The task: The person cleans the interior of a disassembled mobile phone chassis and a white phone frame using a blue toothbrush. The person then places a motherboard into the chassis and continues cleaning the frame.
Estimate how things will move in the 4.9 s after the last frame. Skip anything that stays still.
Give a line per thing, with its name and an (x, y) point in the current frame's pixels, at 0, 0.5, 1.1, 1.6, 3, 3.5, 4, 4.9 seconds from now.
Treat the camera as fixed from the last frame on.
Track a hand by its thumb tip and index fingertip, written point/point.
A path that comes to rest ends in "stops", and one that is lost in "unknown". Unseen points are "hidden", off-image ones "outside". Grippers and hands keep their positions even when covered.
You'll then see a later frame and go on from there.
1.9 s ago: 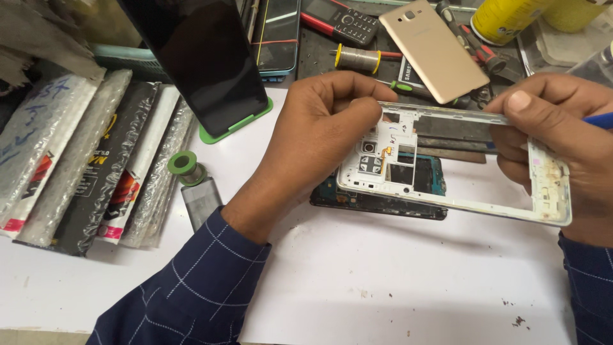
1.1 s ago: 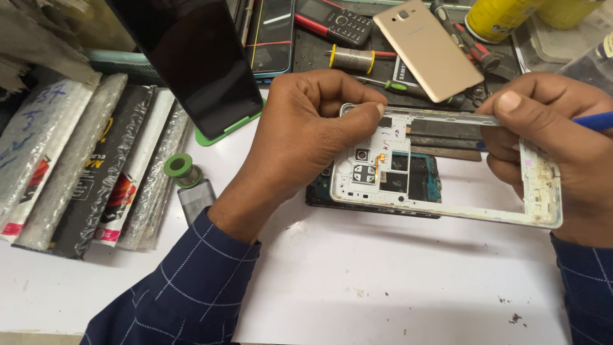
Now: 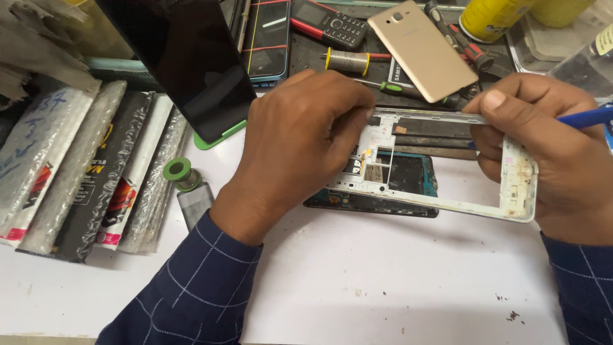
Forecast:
white phone frame: (427, 162) (424, 160) (422, 154) (425, 157) (412, 159) (401, 140) (393, 137) (391, 143)
blue toothbrush: (586, 118) (585, 115) (583, 119) (586, 125) (579, 138) (576, 130) (580, 123) (527, 133)
left hand: (365, 108)/(366, 103) (360, 101)/(365, 94) (336, 99)/(349, 86) (343, 98)/(348, 92) (336, 100)/(342, 93) (345, 75)/(350, 84) (332, 74)/(336, 85) (343, 82)/(345, 87)
right hand: (492, 100)/(475, 116) (488, 99)/(469, 114) (490, 97)/(472, 114) (496, 98)/(475, 116) (482, 104)/(466, 121) (483, 92)/(454, 111) (477, 115)/(448, 108) (449, 122)/(445, 122)

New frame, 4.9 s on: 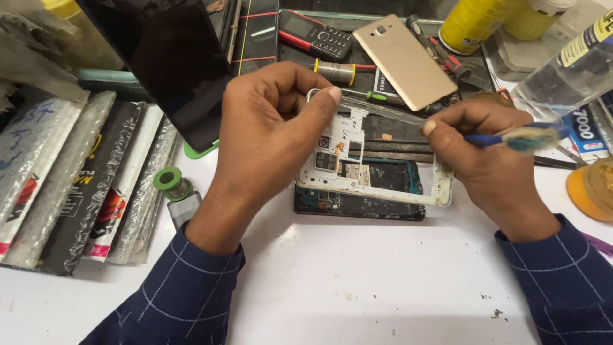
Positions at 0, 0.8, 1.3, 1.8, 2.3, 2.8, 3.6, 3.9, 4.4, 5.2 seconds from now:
white phone frame: (377, 149) (376, 145) (381, 157) (385, 161) (388, 165) (394, 176) stops
blue toothbrush: (503, 139) (517, 135) (495, 162) (493, 161) (483, 168) (474, 170) (468, 178) (465, 179) (475, 184) (486, 179)
left hand: (331, 92)/(332, 97) (330, 89)/(331, 96) (340, 99)/(341, 106) (347, 103)/(347, 110) (354, 108)/(353, 117) (365, 118)/(361, 127) (372, 121)/(370, 126) (373, 121)/(373, 126) stops
right hand: (431, 129)/(428, 129) (444, 122)/(424, 119) (432, 133)/(418, 125) (431, 137)/(417, 132) (426, 139)/(419, 140) (420, 144)/(418, 151) (418, 144)/(422, 154) (418, 144)/(420, 150) (429, 144)/(419, 147) (432, 143)/(421, 150)

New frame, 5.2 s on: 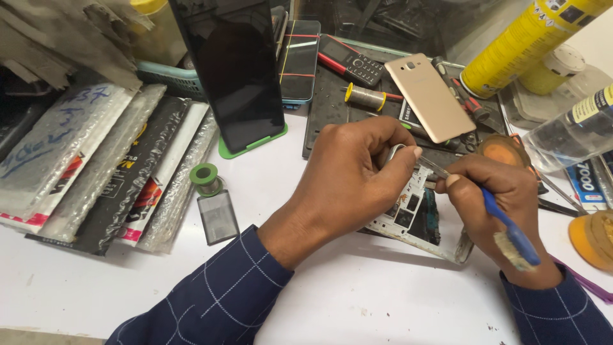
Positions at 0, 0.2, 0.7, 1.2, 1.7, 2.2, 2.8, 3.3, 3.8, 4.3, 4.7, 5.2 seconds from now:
white phone frame: (421, 207) (422, 207) (421, 198) (419, 200) (415, 207) (422, 202) (409, 203) (406, 215) (401, 202) (403, 200) (399, 201) (396, 203)
blue toothbrush: (502, 218) (496, 217) (510, 221) (468, 213) (450, 215) (547, 192) (519, 202) (495, 215) (498, 218) (503, 221) (491, 231) (487, 239)
left hand: (414, 151)/(411, 155) (415, 152)/(412, 157) (404, 140)/(398, 147) (397, 140)/(394, 151) (389, 148)/(385, 156) (392, 140)/(386, 152) (388, 145)/(389, 140) (381, 169)/(379, 159) (382, 149)/(393, 138) (384, 148)/(397, 138) (386, 151)/(393, 140) (391, 159)/(393, 143)
right hand: (454, 179)/(442, 184) (451, 177)/(443, 184) (451, 181)/(446, 162) (436, 177)/(446, 166) (430, 177)/(438, 172) (503, 140)/(490, 171) (431, 177)/(424, 185) (425, 186)/(421, 188) (431, 179)/(424, 181) (433, 177)/(426, 181) (430, 178)/(425, 183) (428, 182)/(423, 184)

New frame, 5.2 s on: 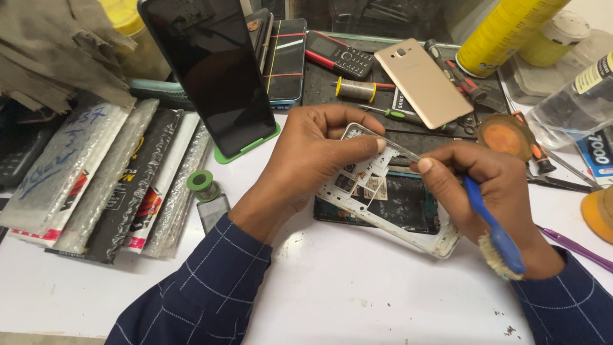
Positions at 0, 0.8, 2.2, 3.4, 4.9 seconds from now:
white phone frame: (391, 191) (391, 188) (382, 181) (387, 166) (408, 129)
blue toothbrush: (487, 218) (484, 213) (454, 224) (479, 186) (534, 164)
left hand: (379, 147)/(381, 130) (375, 143)/(379, 127) (370, 130)/(364, 129) (324, 94)/(315, 117) (389, 147)/(390, 154)
right hand: (422, 166)/(418, 169) (422, 165)/(419, 169) (404, 174)/(404, 179) (421, 152)/(410, 155) (450, 137)/(431, 143)

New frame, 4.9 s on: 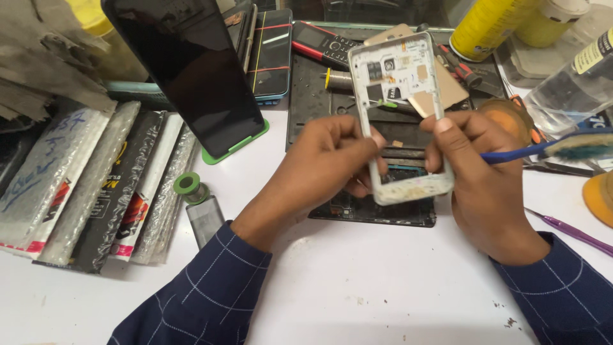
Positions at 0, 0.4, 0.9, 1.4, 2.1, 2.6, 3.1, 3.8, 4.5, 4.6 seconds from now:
white phone frame: (400, 119) (360, 122) (293, 92) (282, 93) (281, 91) (328, 112) (369, 154) (371, 169) (381, 202) (381, 203)
blue toothbrush: (532, 150) (507, 172) (411, 136) (397, 147) (400, 146) (417, 130) (455, 101) (452, 107) (445, 130) (456, 124)
left hand: (380, 139)/(383, 146) (345, 95)/(402, 103) (256, 49)/(344, 53) (255, 58)/(324, 48) (252, 59)/(322, 54) (303, 67)/(363, 98) (337, 90)/(404, 148) (344, 92)/(403, 161) (368, 114)/(403, 210) (370, 115)/(400, 212)
right hand: (444, 126)/(425, 133) (409, 160)/(397, 189) (424, 134)/(430, 152) (393, 149)/(413, 152) (404, 146)/(423, 147) (415, 127)/(442, 131) (456, 98)/(475, 114) (451, 109)/(476, 111) (447, 133)/(480, 118) (454, 127)/(486, 111)

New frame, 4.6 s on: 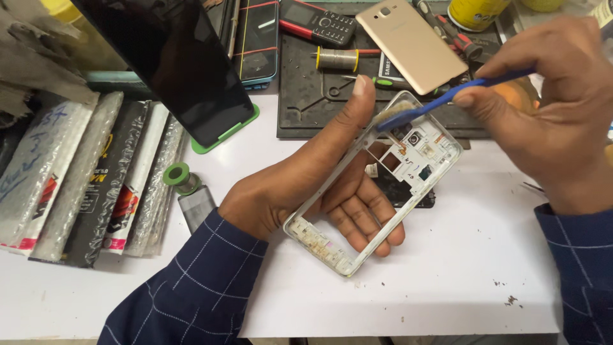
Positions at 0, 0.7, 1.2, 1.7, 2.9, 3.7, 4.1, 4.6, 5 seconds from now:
white phone frame: (374, 182) (368, 160) (305, 91) (294, 87) (318, 93) (381, 109) (360, 144) (348, 175) (353, 171)
blue toothbrush: (452, 96) (391, 152) (392, 148) (398, 139) (429, 95) (557, 98) (521, 107) (505, 111) (508, 109)
left hand: (355, 88)/(395, 191) (348, 63)/(404, 167) (233, 23)/(330, 51) (237, 29)/(317, 42) (276, 39)/(337, 56) (384, 163)/(366, 74) (375, 192)/(358, 94) (247, 21)/(265, 62) (308, 52)/(300, 53)
right hand: (450, 99)/(483, 80) (395, 158)/(422, 127) (399, 149)/(429, 129) (402, 137)/(425, 125) (438, 98)/(460, 92) (480, 70)/(449, 89) (412, 125)/(400, 142) (400, 147)/(408, 172) (407, 140)/(406, 163)

